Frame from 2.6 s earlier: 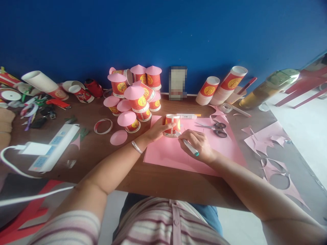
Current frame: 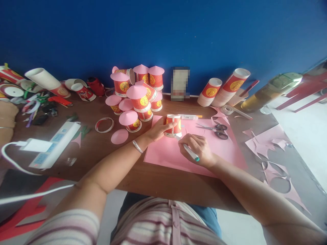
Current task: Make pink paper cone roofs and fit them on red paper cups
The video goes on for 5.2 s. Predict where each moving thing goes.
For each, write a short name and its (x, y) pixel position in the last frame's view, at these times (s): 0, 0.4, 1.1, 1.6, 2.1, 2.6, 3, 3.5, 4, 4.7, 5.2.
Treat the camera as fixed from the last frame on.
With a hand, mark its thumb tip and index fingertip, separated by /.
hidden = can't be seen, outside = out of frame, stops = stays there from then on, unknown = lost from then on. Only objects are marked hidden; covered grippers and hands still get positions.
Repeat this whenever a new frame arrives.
right hand: (183, 142)/(182, 147) (183, 143)/(181, 148) (184, 142)/(182, 146) (183, 144)/(181, 149) (182, 143)/(180, 148) (181, 142)/(180, 147) (180, 143)/(179, 147) (180, 143)/(178, 148) (181, 143)/(179, 148) (180, 148)/(177, 152) (179, 147)/(178, 149)

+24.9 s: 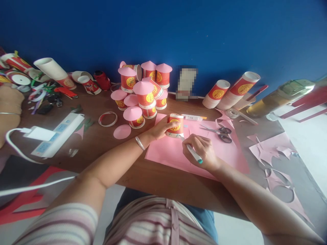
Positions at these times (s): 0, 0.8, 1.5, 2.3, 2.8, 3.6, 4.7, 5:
white marker with green end: (194, 153) (192, 155) (192, 160) (193, 156) (191, 157) (190, 157) (193, 155) (196, 150)
right hand: (188, 143)/(186, 148) (185, 144)/(183, 149) (183, 148)/(180, 153) (183, 146)/(180, 150) (183, 145)/(180, 148) (183, 145)/(181, 149) (182, 147)/(179, 149) (185, 143)/(183, 145)

